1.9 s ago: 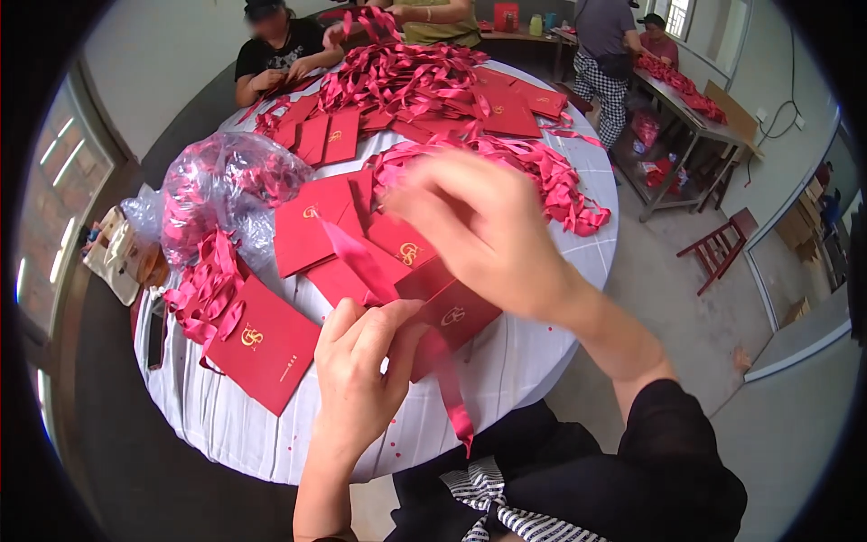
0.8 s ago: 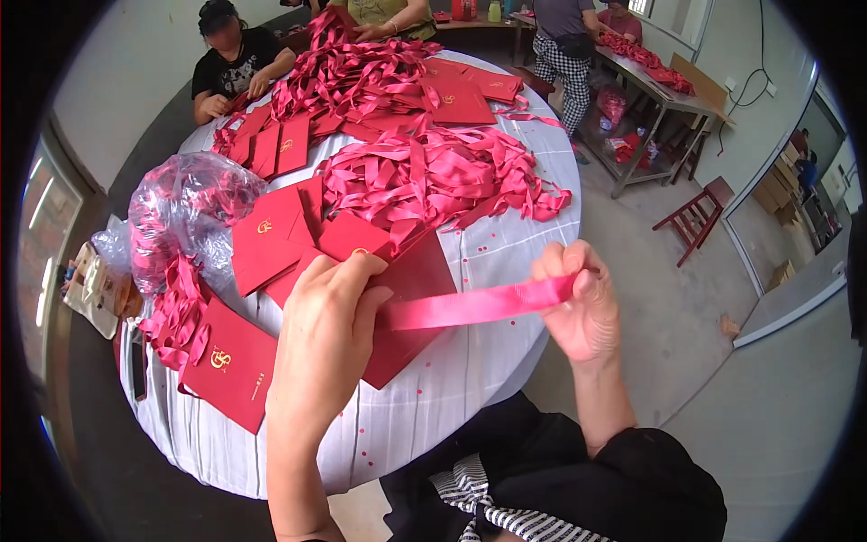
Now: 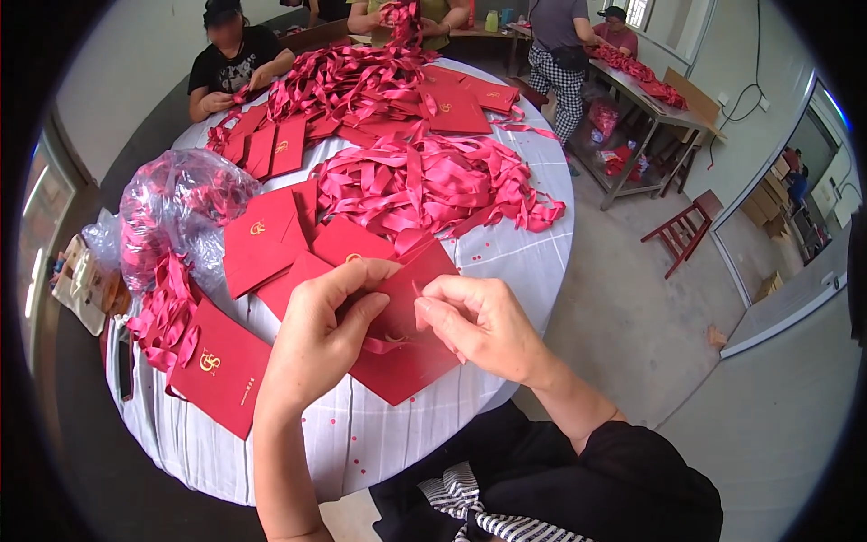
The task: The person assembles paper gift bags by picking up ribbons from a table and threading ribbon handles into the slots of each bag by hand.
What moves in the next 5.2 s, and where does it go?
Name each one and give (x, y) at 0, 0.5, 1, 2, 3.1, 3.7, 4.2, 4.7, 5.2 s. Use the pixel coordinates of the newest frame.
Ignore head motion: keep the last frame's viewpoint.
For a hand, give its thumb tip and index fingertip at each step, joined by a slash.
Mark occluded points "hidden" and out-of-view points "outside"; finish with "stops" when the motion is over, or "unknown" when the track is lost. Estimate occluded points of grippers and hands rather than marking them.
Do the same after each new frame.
red paper gift bag: (402, 329) (414, 331) (426, 313) (408, 322) (426, 308) (427, 310) (405, 299) (423, 351) (402, 381)
pink satin ribbon: (400, 341) (431, 351) (431, 345) (437, 303) (433, 256) (427, 250) (425, 234) (411, 319) (361, 355)
left hand: (383, 297)/(397, 276) (403, 317)/(416, 284) (404, 322)/(408, 289) (399, 310)/(402, 297) (405, 317)/(414, 301) (411, 316)/(412, 305) (330, 304)/(355, 257) (333, 302)/(376, 312) (291, 323)/(310, 309)
right hand: (423, 301)/(421, 321) (433, 316)/(436, 336) (440, 304)/(450, 274) (407, 287)/(415, 283) (440, 217)/(432, 223) (424, 236)/(400, 258) (429, 185)/(408, 211) (417, 235)/(416, 249) (385, 294)/(379, 285)

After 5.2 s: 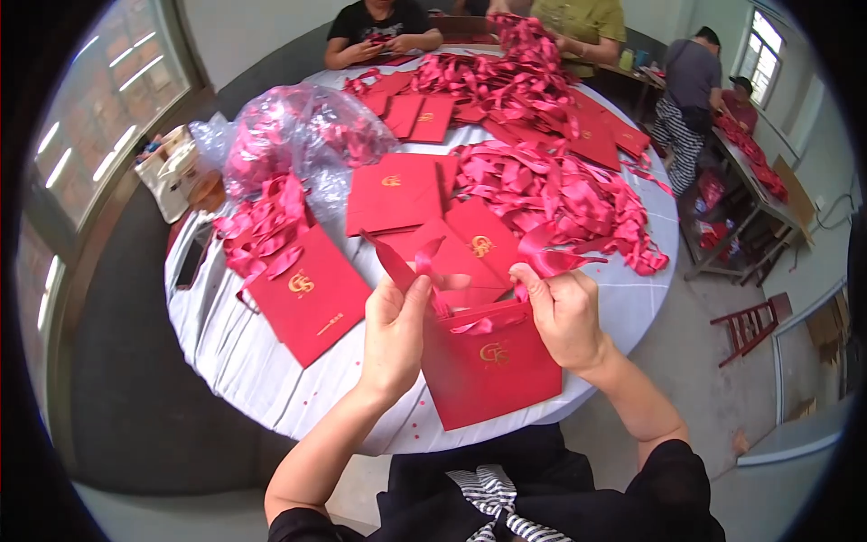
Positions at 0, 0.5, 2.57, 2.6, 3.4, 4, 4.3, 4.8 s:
red paper gift bag: (492, 363) (311, 295) (303, 279) stops
pink satin ribbon: (474, 325) (279, 254) (280, 240) stops
red paper gift bag: (431, 260) (431, 260) (461, 271) (462, 270) (459, 225) (522, 285) (524, 318) (511, 324)
left hand: (426, 272)/(445, 266) (219, 251)/(225, 249) (381, 206)/(342, 174) (381, 206)/(343, 175) (409, 279)/(351, 205) (454, 283)/(473, 258) (468, 316)/(488, 299) (464, 345)/(479, 335)
right hand: (519, 278)/(518, 268) (326, 214)/(344, 207) (476, 236)/(478, 226) (475, 236)/(477, 224) (513, 222)/(519, 220) (562, 277)/(583, 208) (542, 317)/(532, 295) (560, 328)/(542, 319)

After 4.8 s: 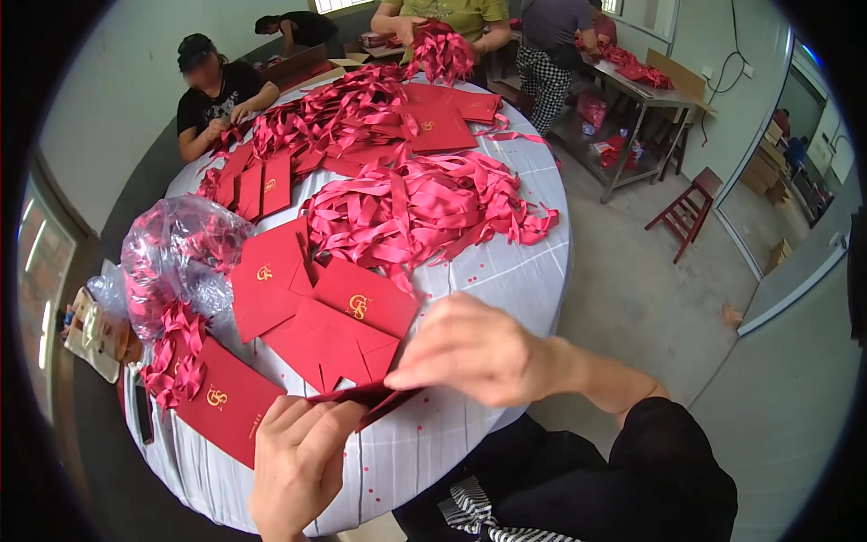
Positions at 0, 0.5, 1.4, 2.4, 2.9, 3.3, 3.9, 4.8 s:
red paper gift bag: (366, 402) (351, 347) (343, 354) (333, 336) (332, 329) (341, 341) (353, 358) (403, 364)
pink satin ribbon: hidden (402, 269) (359, 344) (444, 374) (445, 377) (461, 358) (348, 357) (413, 400)
left hand: (351, 425)/(354, 415) (293, 385)/(289, 368) (289, 357)/(297, 345) (316, 383)/(303, 358) (319, 382)/(304, 360) unknown
right hand: (432, 371)/(400, 378) (405, 243)/(396, 238) (327, 349)/(326, 345) (333, 366)/(335, 367) (331, 369)/(337, 371) (333, 370)/(334, 365) (337, 370)/(340, 353) (321, 336)/(335, 339)

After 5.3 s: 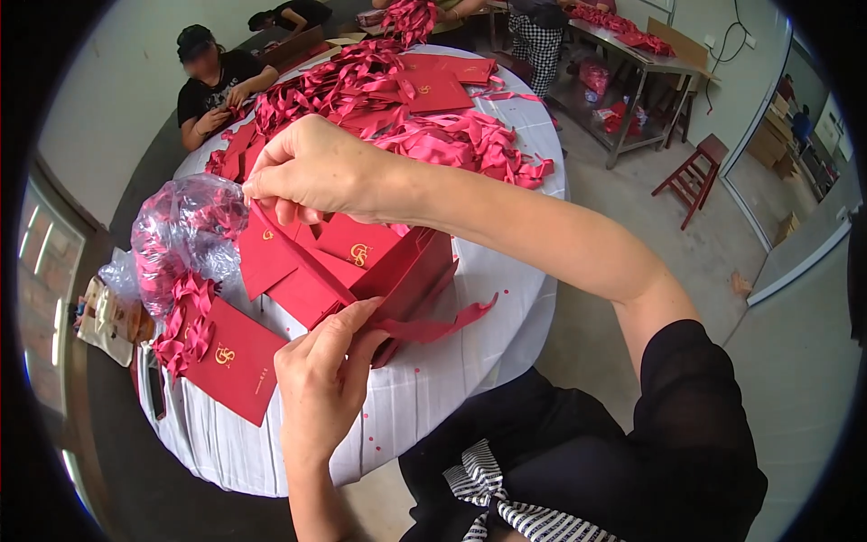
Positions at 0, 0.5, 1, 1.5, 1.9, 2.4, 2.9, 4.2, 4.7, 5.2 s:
red paper gift bag: (406, 291) (401, 274) (406, 280) (408, 272) (406, 270) (418, 272) (439, 263) (447, 277) (446, 271) (455, 276)
pink satin ribbon: (379, 320) (385, 326) (447, 312) (455, 260) (393, 279) (403, 286) (452, 303) (468, 283) (419, 186) (422, 189)
left hand: (375, 332)/(374, 304) (363, 323)/(358, 299) (354, 298)/(365, 265) (368, 255)/(366, 238) (382, 244)/(388, 222) (395, 245)/(403, 223) (412, 270)/(439, 230) (410, 268)/(419, 250) (410, 264)/(413, 248) (435, 265)/(420, 255)
right hand: (243, 191)/(256, 205) (401, 342)/(410, 322) (520, 317)/(517, 309) (560, 219)/(535, 225) (437, 243)/(428, 241) (428, 242)/(432, 269) (443, 241)/(457, 278) (431, 242)/(430, 241) (413, 103)/(408, 113) (413, 218)/(409, 235)

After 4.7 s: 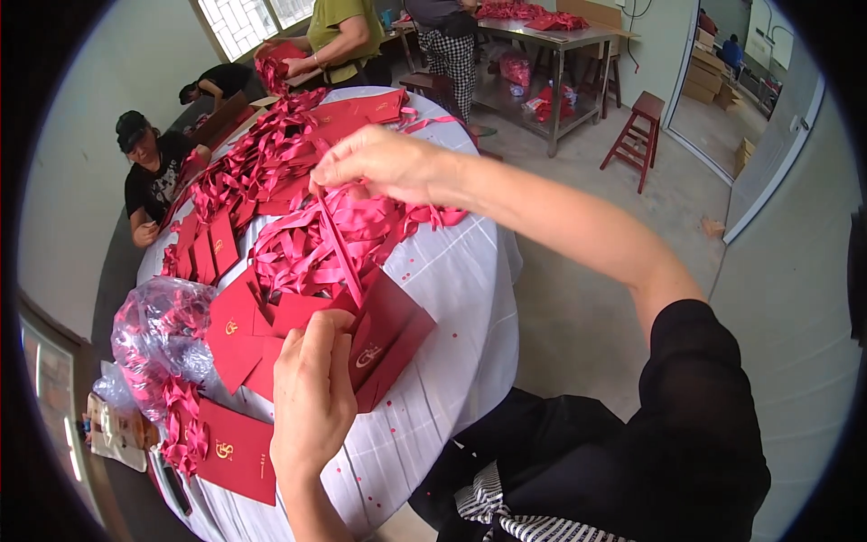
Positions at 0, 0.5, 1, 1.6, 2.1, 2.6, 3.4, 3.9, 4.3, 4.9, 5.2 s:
red paper gift bag: (382, 339) (393, 341) (399, 336) (391, 342) (372, 353) (383, 347) (363, 388) (385, 417) (383, 408) (348, 437) (331, 465)
pink satin ribbon: (341, 257) (342, 262) (362, 279) (365, 263) (360, 347) (365, 338) (341, 358) (353, 384) (348, 376) (277, 347) (264, 377)
left hand: (347, 342)/(345, 326) (371, 335)/(354, 331) (381, 331)/(358, 338) (367, 332)/(354, 329) (354, 383)/(314, 356) (358, 384)/(335, 381) (305, 368)/(306, 348) (321, 375)/(298, 333) (317, 373)/(268, 330) (303, 350)/(315, 330) (276, 360)/(299, 343)
right hand: (312, 177)/(312, 187) (338, 296)/(345, 308) (351, 256)/(344, 278) (351, 274)/(343, 290) (349, 269)/(343, 299) (372, 240)/(361, 284) (352, 333)/(347, 331) (329, 269)/(338, 311) (333, 300)/(346, 339) (314, 385)/(287, 364) (311, 420)/(302, 404)

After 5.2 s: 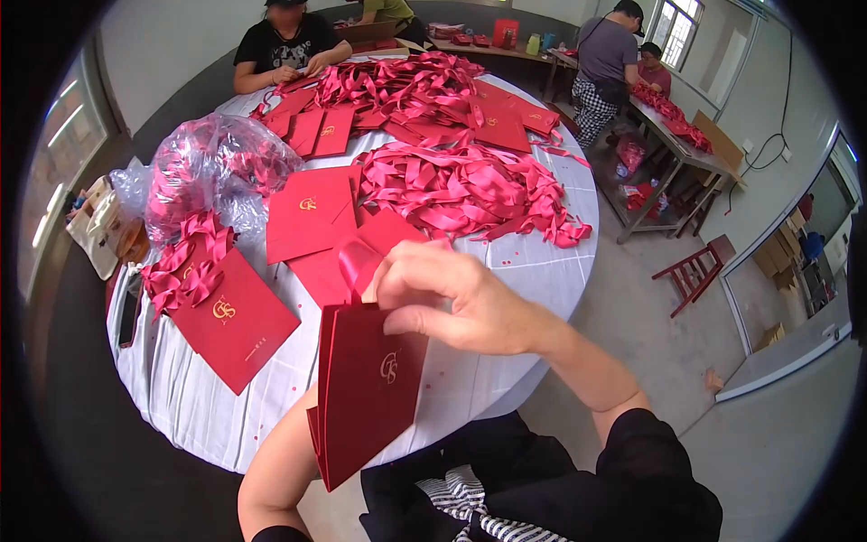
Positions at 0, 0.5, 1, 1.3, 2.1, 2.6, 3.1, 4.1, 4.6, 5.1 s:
red paper gift bag: (368, 386) (403, 320) (408, 312) (416, 311) (349, 317) (357, 314) (354, 316) (386, 317) (371, 306) (382, 312)
pink satin ribbon: (356, 264) (350, 254) (369, 244) (345, 260) (314, 276) (320, 271) (314, 273) (306, 265) (309, 255) (310, 263)
pink satin ribbon: hidden hidden hidden hidden (449, 241) (494, 286) (494, 276) (467, 297) (405, 284) (402, 297)
left hand: (371, 258)/(402, 256) (373, 318)/(396, 294) (370, 297)/(379, 276) (344, 320)/(341, 306) (284, 339)/(280, 331) (295, 330)/(291, 318) (291, 330)/(292, 312) (323, 298)/(324, 296) (324, 307)/(329, 285) (324, 303)/(334, 282)
right hand: (391, 330)/(396, 310) (416, 285)/(403, 271) (417, 287)/(419, 270) (424, 289)/(425, 277) (458, 232)/(471, 226) (499, 273)/(504, 256) (438, 206)/(435, 207) (438, 219)/(410, 236) (399, 291)/(376, 299) (367, 298)/(367, 308)

